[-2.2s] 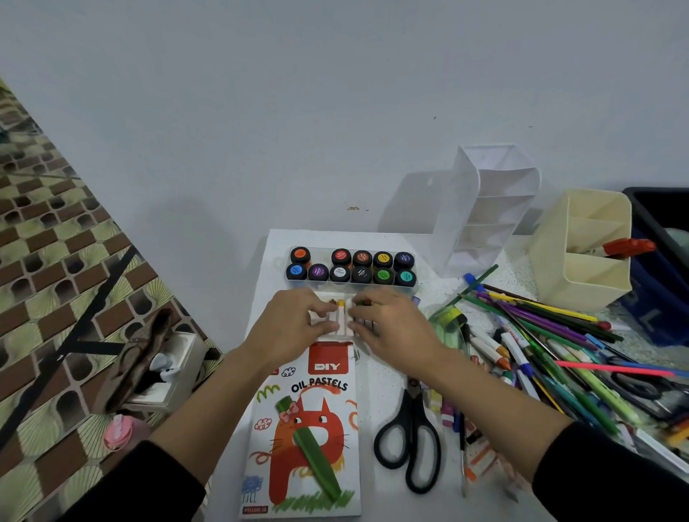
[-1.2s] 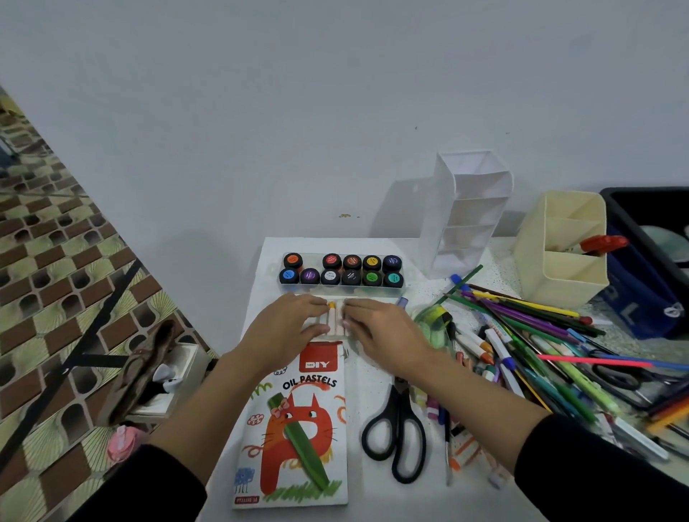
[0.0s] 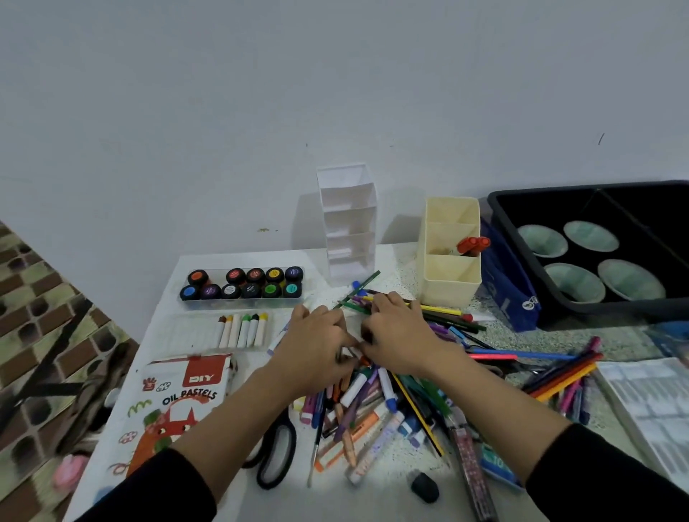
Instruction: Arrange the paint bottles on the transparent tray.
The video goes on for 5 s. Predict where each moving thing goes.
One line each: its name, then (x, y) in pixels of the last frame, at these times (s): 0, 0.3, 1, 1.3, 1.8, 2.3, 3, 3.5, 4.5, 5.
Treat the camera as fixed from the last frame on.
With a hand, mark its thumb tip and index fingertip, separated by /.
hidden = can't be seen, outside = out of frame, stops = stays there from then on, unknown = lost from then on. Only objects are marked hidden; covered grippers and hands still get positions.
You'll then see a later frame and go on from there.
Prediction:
orange oil pastel: hidden (354, 350) (285, 306) (185, 305) (194, 331) (197, 336) stops
ochre oil pastel: hidden (361, 319) (334, 294) (243, 310) (210, 328) (209, 336) (225, 332) stops
dark green oil pastel: (354, 389) (354, 389) (354, 389) hidden hidden hidden hidden (351, 386) (258, 308) (177, 315)
blue oil pastel: hidden hidden hidden hidden hidden hidden hidden (370, 339) (316, 311) (195, 318)
left hand: (363, 357)/(361, 349) (369, 361)/(358, 349) (290, 314)/(292, 308) (199, 310)/(198, 298) (201, 322)/(199, 315) (197, 328)/(203, 320) (210, 319)/(217, 317) (360, 362)/(350, 366) (269, 310)/(266, 310) (188, 315)/(181, 317)
right hand: (359, 343)/(374, 340) (366, 322)/(373, 322) (324, 297)/(319, 291) (249, 301)/(245, 291) (207, 309)/(207, 307) (201, 329)/(213, 330) (257, 303)/(252, 300) (367, 339)/(382, 345) (308, 311)/(303, 303) (204, 312)/(205, 307)

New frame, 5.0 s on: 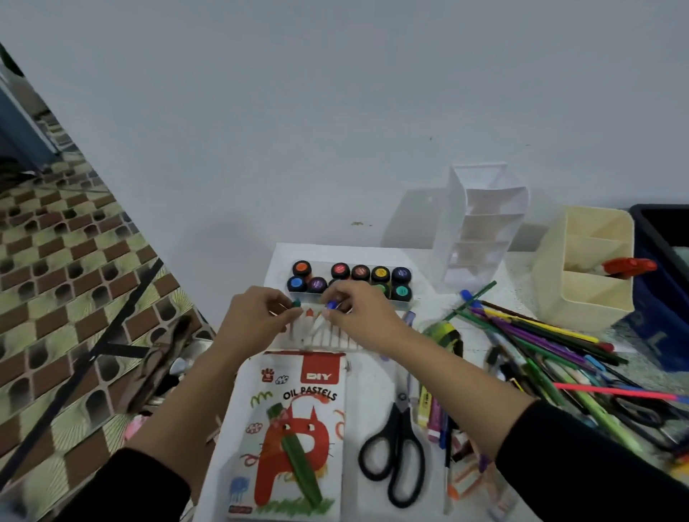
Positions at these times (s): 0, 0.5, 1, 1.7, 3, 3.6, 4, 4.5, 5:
green translucent protractor: (435, 336) (435, 336) (435, 336) (435, 336) hidden (426, 365) (425, 372) (402, 366) (380, 377)
dark green oil pastel: (292, 308) (283, 313) (282, 316) hidden (299, 329) stops
blue oil pastel: (324, 316) (300, 319) (299, 329) hidden (308, 329) stops
purple oil pastel: hidden hidden hidden hidden hidden (532, 371) (564, 350) (538, 347) (406, 337)
left hand: (303, 308)/(294, 309) (291, 318)/(288, 310) (292, 318)/(291, 307) (306, 315)/(306, 311) (503, 374)/(493, 374) (457, 383)/(452, 357) (466, 386)/(449, 374) (405, 361)/(436, 368) (312, 324)/(311, 304)
right hand: (324, 308)/(323, 303) (300, 312)/(300, 300) (289, 325)/(301, 322) (324, 315)/(323, 305) (538, 438)/(520, 424) (532, 348)/(526, 355) (568, 327)/(560, 335) (538, 323)/(534, 330) (405, 312)/(401, 311)

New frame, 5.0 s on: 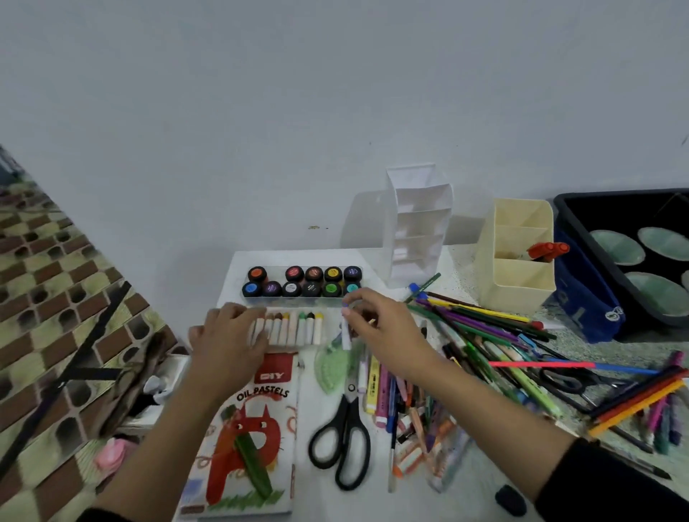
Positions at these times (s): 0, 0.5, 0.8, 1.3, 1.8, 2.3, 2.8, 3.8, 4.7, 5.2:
yellow paint bottle: (391, 326) (391, 326) (391, 326) (391, 326) (391, 326) (371, 305) (350, 282) (274, 268) stops
purple oil pastel: (347, 329) (270, 321) (251, 324) (248, 328) (249, 332) hidden hidden hidden hidden hidden
left hand: (264, 326)/(263, 307) (245, 333)/(235, 307) (238, 325)/(243, 314) (247, 328)/(246, 319) (247, 330)/(246, 328) (272, 303)/(269, 283) (273, 300)/(273, 283) (260, 298)/(268, 287) (257, 304)/(266, 284) (270, 283)/(276, 265)
right hand: (345, 306)/(342, 305) (270, 300)/(269, 305) (254, 303)/(253, 304) (259, 322)/(254, 324) (258, 325)/(261, 333) (370, 313)/(378, 306) (341, 280)/(337, 277) (277, 272)/(273, 274) (310, 287)/(280, 266) (326, 264)/(303, 254)

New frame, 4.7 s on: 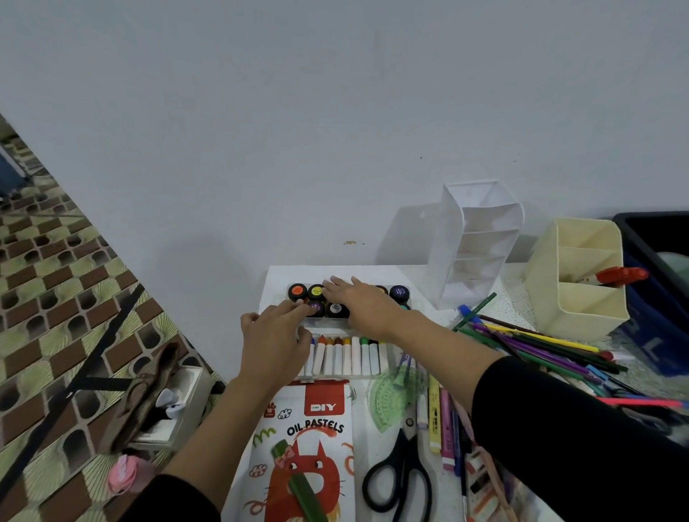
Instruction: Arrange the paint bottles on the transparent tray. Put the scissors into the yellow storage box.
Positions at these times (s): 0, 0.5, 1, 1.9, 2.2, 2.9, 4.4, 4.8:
small black scissors: (650, 422) (650, 422) (650, 422) (650, 422) (650, 422) (650, 422) (641, 423) (645, 379)
green translucent protractor: (391, 398) (391, 398) (391, 398) (501, 338) (655, 328) outside hidden hidden
left hand: (302, 327)/(310, 306) (317, 305)/(322, 285) (355, 311)/(352, 296) (492, 330)/(486, 329) (632, 320)/(629, 319) (677, 295)/outside (630, 406)/(573, 384) (623, 413)/(568, 379)
right hand: (356, 309)/(323, 285) (377, 286)/(352, 274) (463, 327)/(452, 326) (549, 343)/(542, 335) (679, 349)/(679, 330) outside (668, 434)/(646, 405) (679, 382)/(676, 386)

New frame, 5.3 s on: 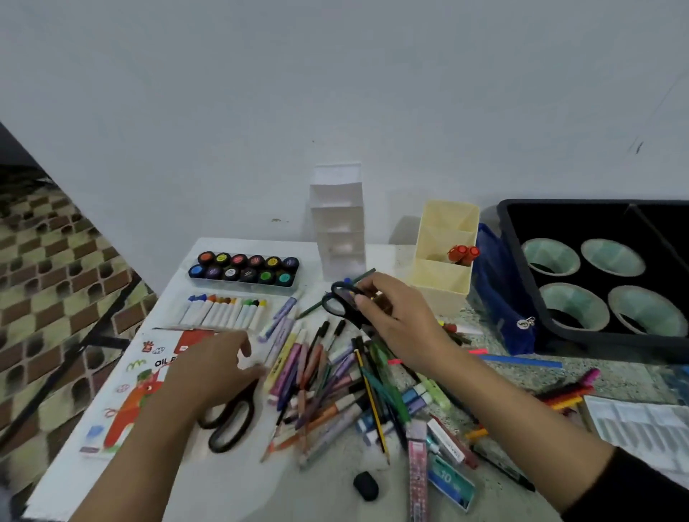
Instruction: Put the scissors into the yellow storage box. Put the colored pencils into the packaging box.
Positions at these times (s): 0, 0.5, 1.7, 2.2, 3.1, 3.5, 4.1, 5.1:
large black scissors: (235, 413) (233, 382) (438, 146) (431, 193) (416, 203) stops
small black scissors: (350, 307) (289, 324) (508, 153) (456, 194) (440, 213) stops
left hand: (271, 366)/(250, 355) (245, 399)/(228, 366) (437, 125)/(435, 115) (430, 180)/(430, 175) (423, 193)/(422, 198) (415, 240)/(408, 237) (393, 376)/(412, 350) (388, 337)/(391, 314)
right hand: (357, 294)/(356, 301) (288, 303)/(283, 311) (531, 149)/(526, 151) (465, 183)/(464, 188) (452, 200)/(456, 195) (471, 219)/(461, 216) (461, 361)/(449, 343) (432, 343)/(419, 338)

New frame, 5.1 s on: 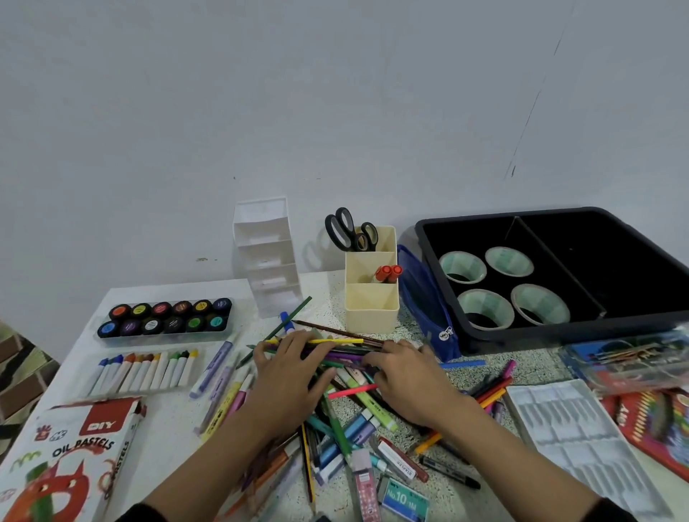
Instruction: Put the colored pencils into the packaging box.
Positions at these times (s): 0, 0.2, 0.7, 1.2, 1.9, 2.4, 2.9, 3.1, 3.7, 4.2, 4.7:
small dark sharpener: hidden hidden (383, 344) (427, 300) hidden hidden hidden hidden hidden hidden hidden
purple crayon: hidden hidden hidden (494, 428) (494, 428) (494, 428) (494, 438) (488, 436) (534, 371) (558, 419) (544, 410)
gray-green crayon: hidden hidden hidden (483, 438) (483, 438) (483, 438) (484, 441) (491, 444) (518, 420) (552, 430) (543, 422)
left hand: (332, 366)/(333, 342) (331, 364)/(331, 342) (334, 365)/(340, 349) (336, 367)/(342, 356) (416, 361)/(423, 353) (511, 413)/(506, 407) (472, 423)/(479, 410) (482, 433)/(482, 426) (512, 424)/(503, 423) (540, 403)/(541, 391) (529, 394)/(532, 390)
right hand: (375, 365)/(362, 361) (379, 358)/(366, 362) (377, 343)/(374, 340) (430, 301)/(428, 300) (492, 319)/(501, 319) (561, 394)/(557, 395) (514, 440)/(504, 433) (507, 425)/(489, 421) (552, 382)/(549, 376) (566, 426)/(565, 396) (552, 412)/(547, 386)

